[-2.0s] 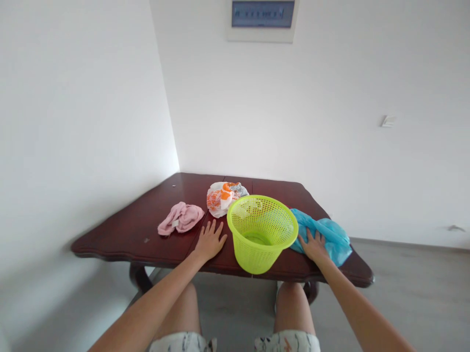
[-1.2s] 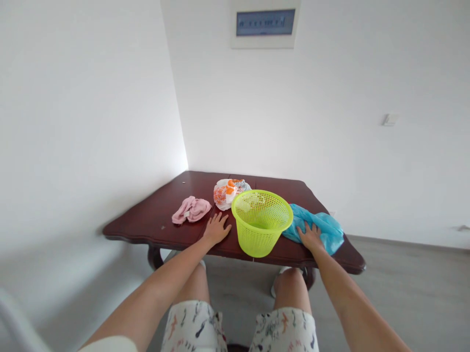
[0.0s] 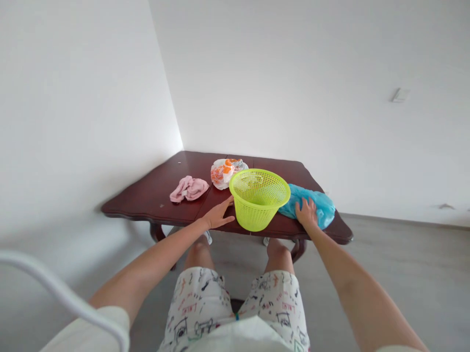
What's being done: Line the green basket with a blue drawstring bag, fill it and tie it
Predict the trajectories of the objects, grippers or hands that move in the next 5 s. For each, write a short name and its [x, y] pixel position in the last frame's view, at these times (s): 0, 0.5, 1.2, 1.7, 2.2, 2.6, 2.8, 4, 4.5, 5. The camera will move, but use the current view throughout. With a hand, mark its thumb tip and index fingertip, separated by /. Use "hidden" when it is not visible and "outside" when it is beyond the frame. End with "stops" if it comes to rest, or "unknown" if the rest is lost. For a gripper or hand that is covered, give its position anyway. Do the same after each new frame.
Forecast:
green plastic basket: [258, 198] [255, 198] [253, 192] [253, 191] [252, 193] [251, 192] [252, 191] [250, 187] stops
blue drawstring bag: [314, 205] [314, 205] [314, 205] [314, 205] [314, 205] [314, 205] [314, 205] [314, 205] [298, 200] [302, 198]
left hand: [235, 218]/[234, 197] [239, 222]/[239, 205] [239, 217]/[237, 203] [239, 216]/[236, 203] [238, 216]/[236, 204] [238, 216]/[236, 202] [238, 216]/[235, 202] [234, 215]/[234, 207] stops
right hand: [298, 204]/[301, 199] [269, 220]/[269, 213] [260, 225]/[265, 207] [263, 221]/[263, 207] [263, 221]/[262, 208] [264, 221]/[262, 209] [264, 221]/[263, 210] [287, 218]/[289, 210] [308, 188]/[308, 188] [299, 198]/[295, 190]

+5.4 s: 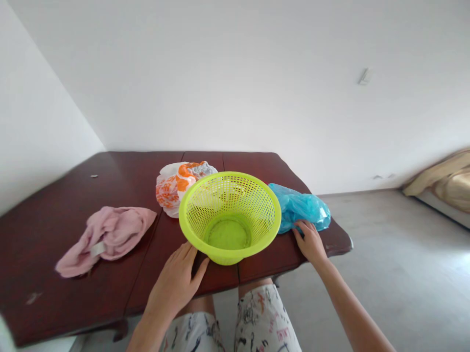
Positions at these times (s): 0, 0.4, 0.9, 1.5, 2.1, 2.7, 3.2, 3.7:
blue drawstring bag: [302, 209] [316, 197] [308, 231] [308, 256] [294, 301] [295, 343] outside outside
left hand: [207, 258]/[206, 249] [206, 257]/[204, 246] [206, 257]/[205, 246] [291, 294]/[296, 264] [271, 351]/[274, 329] outside outside outside
right hand: [293, 228]/[292, 225] [292, 197]/[300, 204] [302, 235]/[297, 240] [284, 229]/[282, 215] [289, 211]/[287, 199] [285, 236]/[287, 218] [300, 243]/[299, 250] [261, 333]/[270, 335]

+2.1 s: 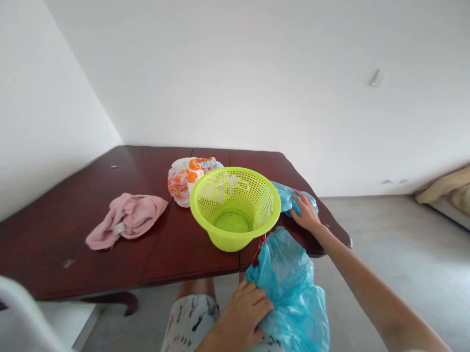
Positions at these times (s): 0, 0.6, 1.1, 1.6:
blue drawstring bag: [290, 291] [289, 327] outside outside
left hand: [266, 332]/[269, 313] outside outside [265, 347]/outside
right hand: [290, 208]/[289, 197] [285, 231]/[287, 215] [299, 238]/[298, 244] [257, 315]/[265, 319]

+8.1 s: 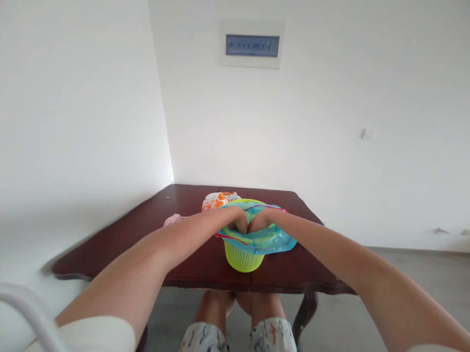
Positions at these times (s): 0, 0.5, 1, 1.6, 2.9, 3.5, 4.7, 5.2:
green plastic basket: [245, 244] [245, 244] [245, 244] [245, 244] [245, 244] [245, 244] [243, 224] [243, 222]
blue drawstring bag: [264, 236] [259, 236] [254, 237] [250, 229] [250, 227] [248, 227] [246, 220] [246, 217]

